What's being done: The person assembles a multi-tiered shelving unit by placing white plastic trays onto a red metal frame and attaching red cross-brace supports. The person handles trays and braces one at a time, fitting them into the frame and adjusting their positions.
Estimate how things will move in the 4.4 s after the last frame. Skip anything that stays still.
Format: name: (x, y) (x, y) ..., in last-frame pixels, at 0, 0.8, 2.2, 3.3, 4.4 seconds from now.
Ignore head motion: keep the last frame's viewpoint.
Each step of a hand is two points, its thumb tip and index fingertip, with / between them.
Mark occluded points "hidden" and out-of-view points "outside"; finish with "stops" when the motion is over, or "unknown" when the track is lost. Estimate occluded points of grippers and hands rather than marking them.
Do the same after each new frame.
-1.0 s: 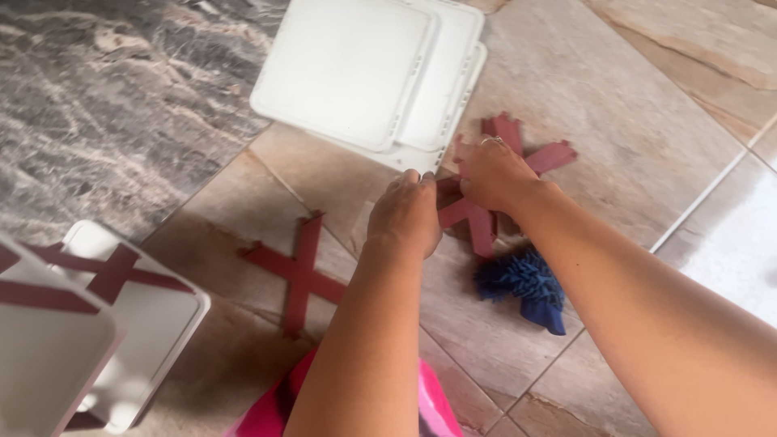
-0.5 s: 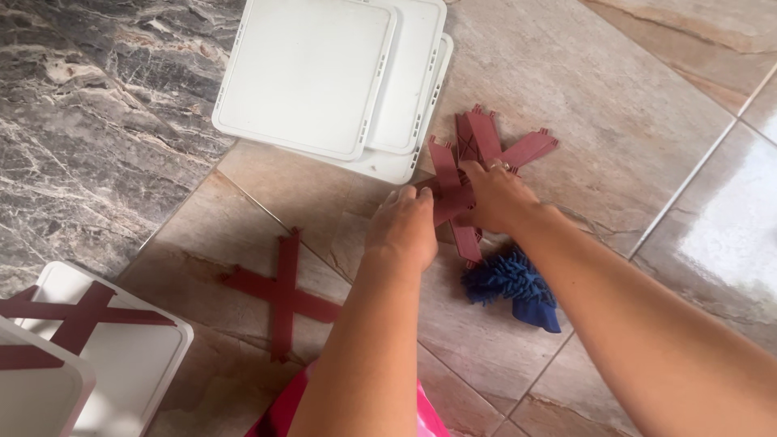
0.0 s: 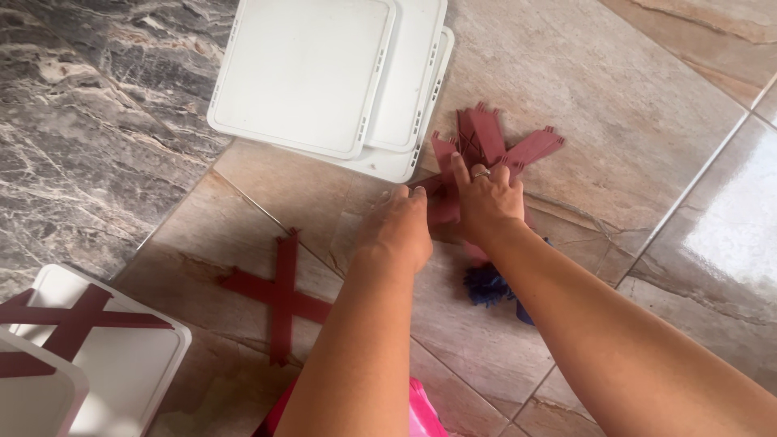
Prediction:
red X-shaped cross brace: (456, 198) (426, 165) outside hidden hidden
left hand: (414, 231)/(417, 193) (393, 213)/(374, 163) outside unknown
right hand: (443, 235)/(460, 153) (421, 216)/(409, 115) unknown

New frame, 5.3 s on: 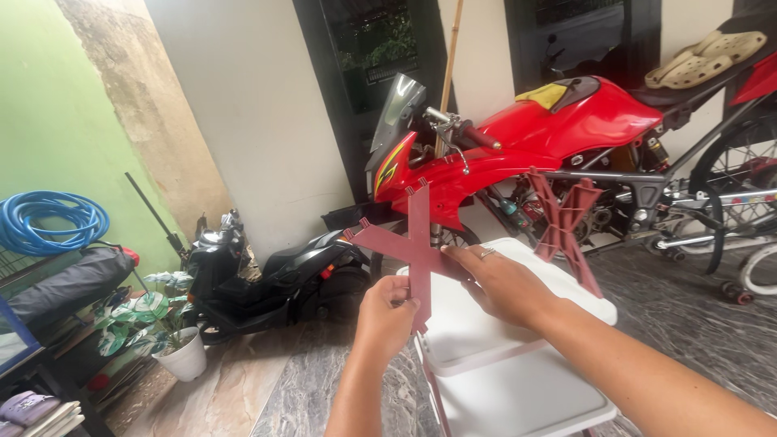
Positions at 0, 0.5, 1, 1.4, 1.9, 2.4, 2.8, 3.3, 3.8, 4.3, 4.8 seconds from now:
red X-shaped cross brace: (420, 256) (412, 226) (423, 230) (436, 248) (465, 264) (469, 265) (462, 262) (452, 255) (442, 257) (434, 251) (437, 252)
left hand: (416, 301)/(416, 283) (421, 262)/(421, 249) (439, 257)/(444, 251) (421, 267)/(422, 262) (392, 278)/(397, 267) (407, 285)/(412, 276) (429, 282)/(424, 257) (425, 284)/(425, 255) (428, 293)/(428, 270) (410, 302)/(411, 283) (418, 306)/(415, 289)
right hand: (466, 282)/(449, 249) (460, 249)/(456, 203) (469, 215)/(455, 216) (464, 217)/(453, 222) (468, 223)/(458, 234) (465, 223)/(456, 235) (457, 216)/(448, 227) (444, 199)/(440, 219) (436, 285)/(418, 264) (426, 280)/(416, 270) (426, 283)/(418, 266)

